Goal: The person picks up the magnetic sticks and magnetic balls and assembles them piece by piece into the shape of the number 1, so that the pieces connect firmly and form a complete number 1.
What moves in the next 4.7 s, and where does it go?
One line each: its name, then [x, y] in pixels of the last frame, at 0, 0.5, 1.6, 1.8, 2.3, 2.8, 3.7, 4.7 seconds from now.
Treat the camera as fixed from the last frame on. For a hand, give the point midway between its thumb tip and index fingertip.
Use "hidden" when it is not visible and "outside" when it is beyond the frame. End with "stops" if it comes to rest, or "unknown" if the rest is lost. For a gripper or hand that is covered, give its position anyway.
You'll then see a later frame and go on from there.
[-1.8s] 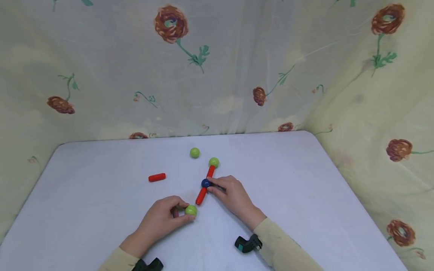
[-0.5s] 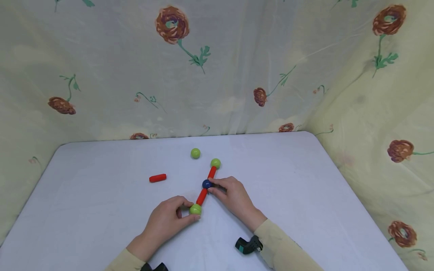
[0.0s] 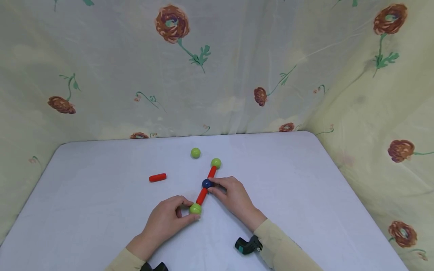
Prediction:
left hand: [202, 206] [202, 206] [202, 204] [199, 201] [172, 177] [168, 174] [168, 175] [171, 182]

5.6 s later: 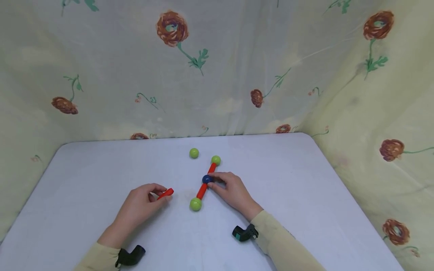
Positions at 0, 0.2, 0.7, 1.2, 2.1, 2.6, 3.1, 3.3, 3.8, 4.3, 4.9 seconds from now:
red magnetic stick: [165, 194] [166, 198] [171, 203] [174, 208] [187, 213] [187, 214] [188, 214] [187, 214] stops
left hand: [176, 191] [177, 195] [180, 201] [184, 206] [194, 211] stops
right hand: [214, 178] [214, 178] [214, 177] [214, 178] [213, 178] [214, 177] [214, 177] [216, 177] [205, 194] stops

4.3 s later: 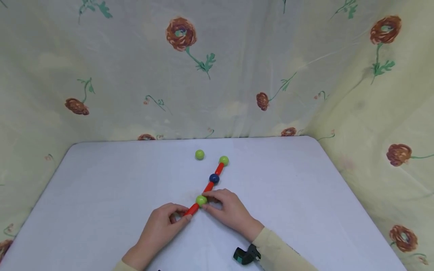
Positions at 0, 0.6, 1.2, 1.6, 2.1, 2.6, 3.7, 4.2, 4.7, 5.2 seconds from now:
left hand: [197, 210] [197, 211] [197, 212] [197, 212] [191, 192] [191, 167] [203, 153] [208, 154] [207, 155] [201, 154]

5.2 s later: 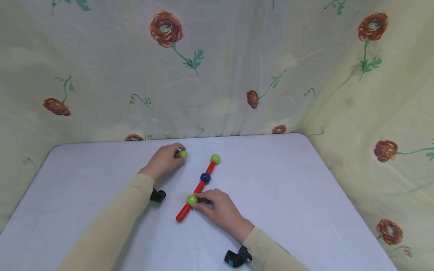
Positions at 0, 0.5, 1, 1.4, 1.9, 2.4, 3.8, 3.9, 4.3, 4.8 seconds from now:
green magnetic ball: [182, 154] [179, 158] [168, 168] [159, 185] [157, 203] [159, 212] [171, 225] [172, 227] [175, 227] [177, 229]
left hand: [192, 154] [189, 158] [178, 167] [169, 182] [169, 200] [169, 208] [180, 220] [181, 221] [181, 222] [185, 224]

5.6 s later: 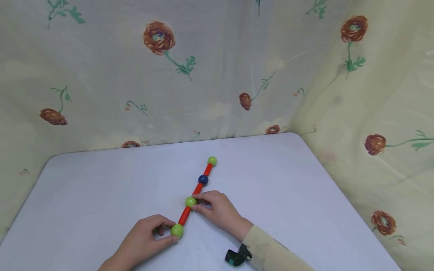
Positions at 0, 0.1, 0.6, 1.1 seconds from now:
right hand: [198, 199] [198, 198] [207, 184] [206, 176]

